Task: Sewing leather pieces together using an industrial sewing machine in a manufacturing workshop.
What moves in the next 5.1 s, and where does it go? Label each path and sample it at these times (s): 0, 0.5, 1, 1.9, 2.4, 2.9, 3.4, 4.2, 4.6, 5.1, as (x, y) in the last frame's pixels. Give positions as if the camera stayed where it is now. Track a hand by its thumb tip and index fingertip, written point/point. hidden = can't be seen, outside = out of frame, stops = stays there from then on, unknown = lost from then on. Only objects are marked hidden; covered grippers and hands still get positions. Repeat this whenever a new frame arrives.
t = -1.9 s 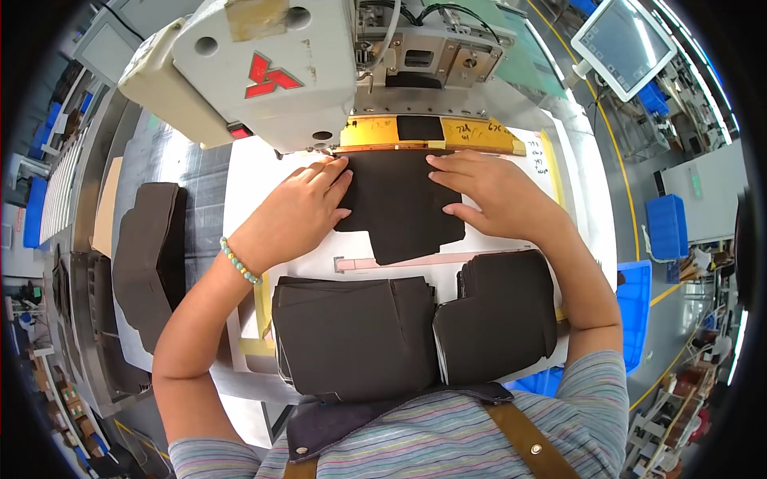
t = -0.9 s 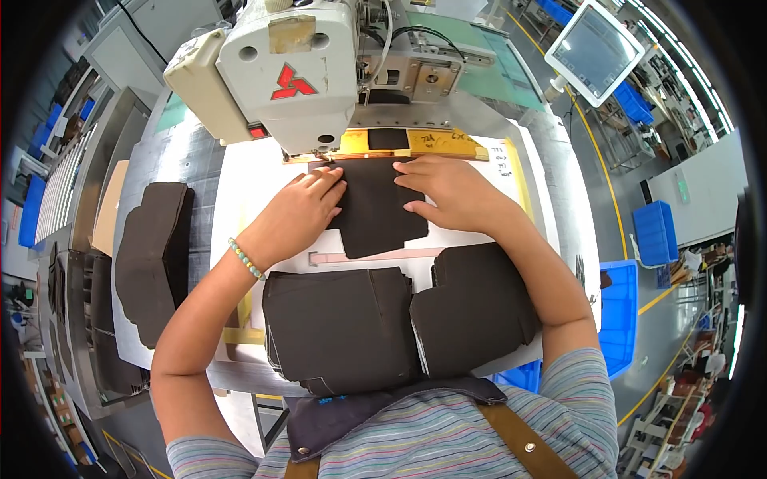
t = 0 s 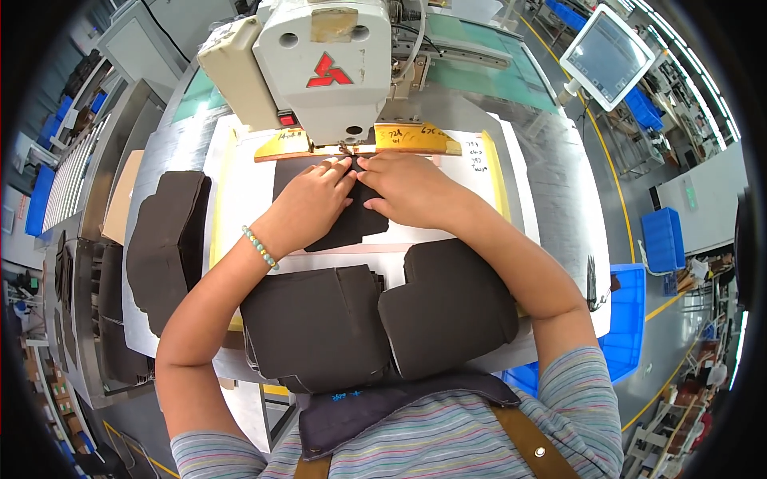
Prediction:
black joined leather panel: (336, 204) (337, 199) (334, 201) (332, 202) (325, 202) (329, 203) (329, 200) (297, 199) (243, 199) (136, 207)
left hand: (345, 202)/(352, 173) (352, 200)/(357, 173) (360, 209)/(363, 175) (364, 207)/(364, 173) (362, 208)/(362, 175) (332, 218)/(337, 180) (257, 200)/(271, 188) (242, 177)/(248, 167) (217, 169)/(210, 173) (103, 188)/(110, 198)
right hand: (371, 206)/(364, 177) (398, 202)/(390, 170) (397, 212)/(388, 177) (402, 207)/(386, 176) (399, 210)/(386, 177) (427, 207)/(418, 181) (442, 258)/(432, 252) (412, 246)/(405, 236) (410, 247)/(403, 236) (431, 230)/(423, 227)

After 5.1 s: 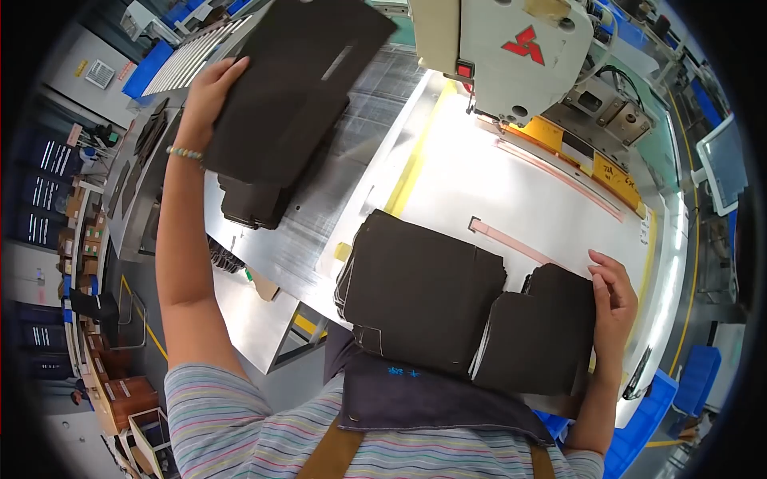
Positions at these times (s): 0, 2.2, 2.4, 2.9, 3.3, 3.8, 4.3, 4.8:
black joined leather panel: (288, 96) (304, 130) stops
black notched leather piece with slit: (542, 335) (542, 335) (542, 335) (498, 328) (511, 322) (620, 247) (577, 193) (570, 187)
left hand: (248, 60)/(250, 75) (146, 440)/outside (162, 438)/outside (118, 436)/outside (135, 421)/(179, 450) (83, 274)/(93, 274) (434, 318)/(476, 279) (536, 216)/(564, 181)
right hand: (597, 277)/(591, 271) (556, 286)/(564, 277) (559, 284)/(568, 277) (567, 291)/(583, 293) (576, 305)/(586, 298) (659, 248)/(658, 236) (631, 154)/(628, 141) (649, 209)/(651, 191)

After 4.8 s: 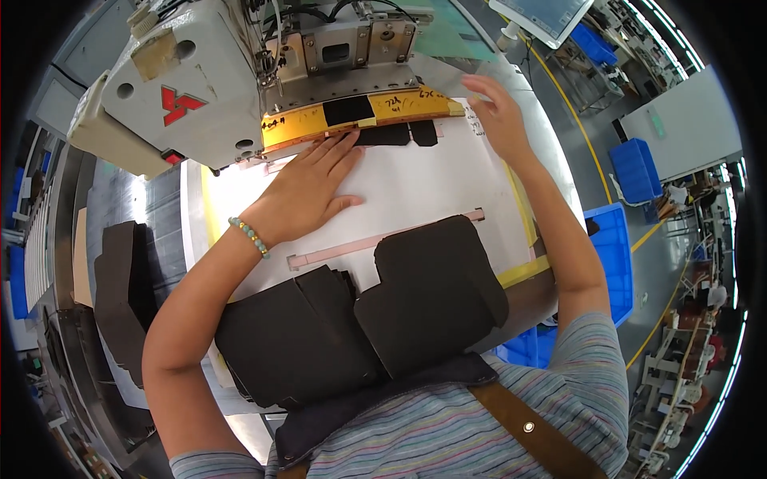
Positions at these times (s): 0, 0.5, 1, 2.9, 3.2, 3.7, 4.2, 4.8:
black notched leather piece with slit: (386, 134) (343, 140) (313, 148) (324, 144) (323, 144) (327, 145) (323, 145) (316, 151)
left hand: (354, 200)/(359, 147) (322, 215)/(313, 155) (315, 228)/(319, 197) (290, 207)/(286, 172) (290, 206)/(286, 171) (290, 206)/(286, 171) (291, 205)/(286, 169) (280, 225)/(282, 192)
right hand: (470, 100)/(462, 82) (394, 182)/(372, 146) (377, 191)/(361, 150) (388, 173)/(381, 153) (391, 172)/(386, 156) (393, 166)/(391, 155) (390, 165)/(388, 151) (402, 146)/(398, 137)

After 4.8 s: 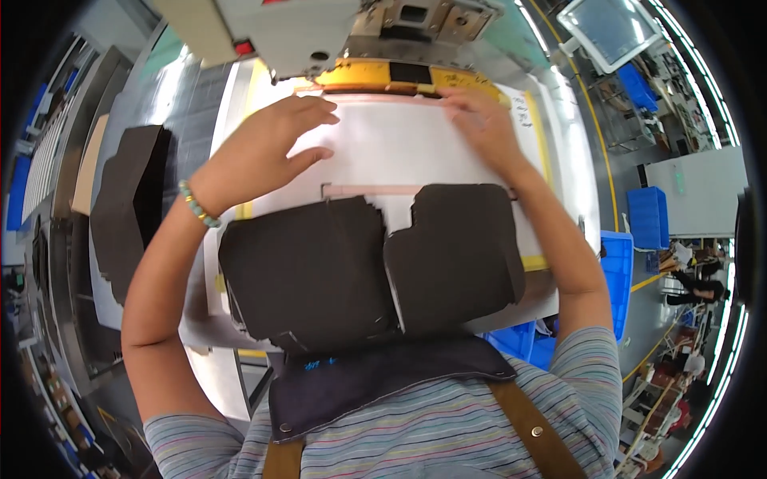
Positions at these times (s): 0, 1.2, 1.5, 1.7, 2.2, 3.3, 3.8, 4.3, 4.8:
black notched leather piece: (307, 271) (315, 281) (315, 281) (315, 279) (369, 153) (384, 147) (385, 148) (386, 143) (392, 150)
left hand: (318, 154)/(329, 123) (313, 227)/(301, 223) (312, 228)/(302, 225) (314, 231)/(305, 225) (303, 165)/(313, 134) (330, 156)/(334, 122) (328, 148)/(333, 113) (339, 144)/(351, 108) (381, 142)/(401, 107)
right hand: (451, 113)/(448, 105) (354, 221)/(341, 206) (344, 219)/(336, 211) (340, 226)/(336, 219) (406, 113)/(412, 117) (417, 99)/(419, 103) (407, 99)/(419, 100) (431, 147)/(429, 117) (428, 155)/(421, 119)

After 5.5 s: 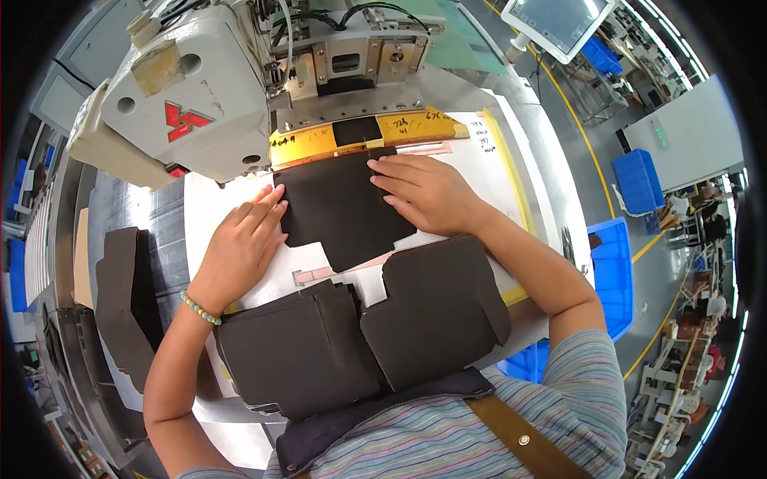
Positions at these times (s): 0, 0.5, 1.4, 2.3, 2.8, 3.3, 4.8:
left hand: (279, 237)/(282, 205) (287, 235)/(292, 200) (294, 234)/(293, 196) (292, 231)/(289, 195) (292, 228)/(292, 194) (306, 221)/(309, 189) (371, 217)/(369, 174)
right hand: (391, 200)/(377, 181) (389, 200)/(375, 175) (392, 199)/(380, 173) (394, 201)/(381, 174) (397, 200)/(380, 174) (388, 206)/(370, 175) (407, 205)/(388, 171)

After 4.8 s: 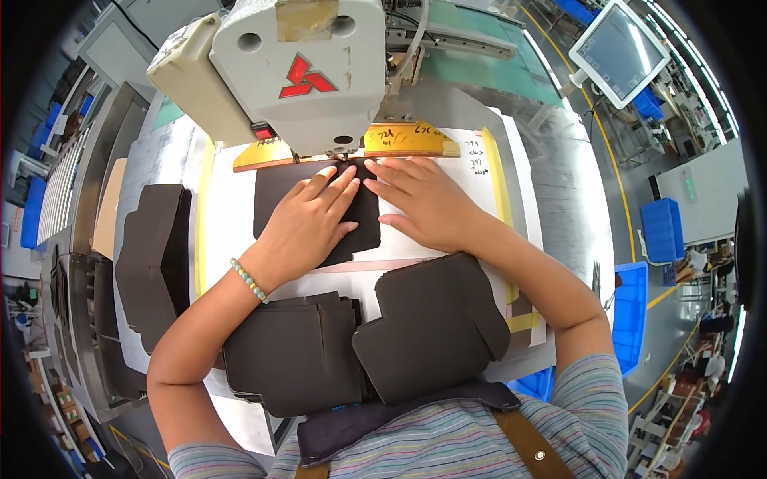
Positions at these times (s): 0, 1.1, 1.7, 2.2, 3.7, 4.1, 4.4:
black notched leather piece: (321, 212) (320, 216) (319, 215) (313, 215) (324, 204) (228, 219) (228, 220)
left hand: (350, 224)/(354, 183) (349, 221)/(352, 176) (347, 217)/(352, 175) (345, 219)/(347, 180) (261, 200)/(264, 192) (174, 213)/(177, 207) (197, 188)/(187, 185)
right hand: (387, 218)/(374, 182) (388, 217)/(376, 186) (385, 217)/(373, 186) (382, 218)/(369, 187) (398, 210)/(385, 204) (403, 214)/(392, 209) (402, 215)/(393, 212)

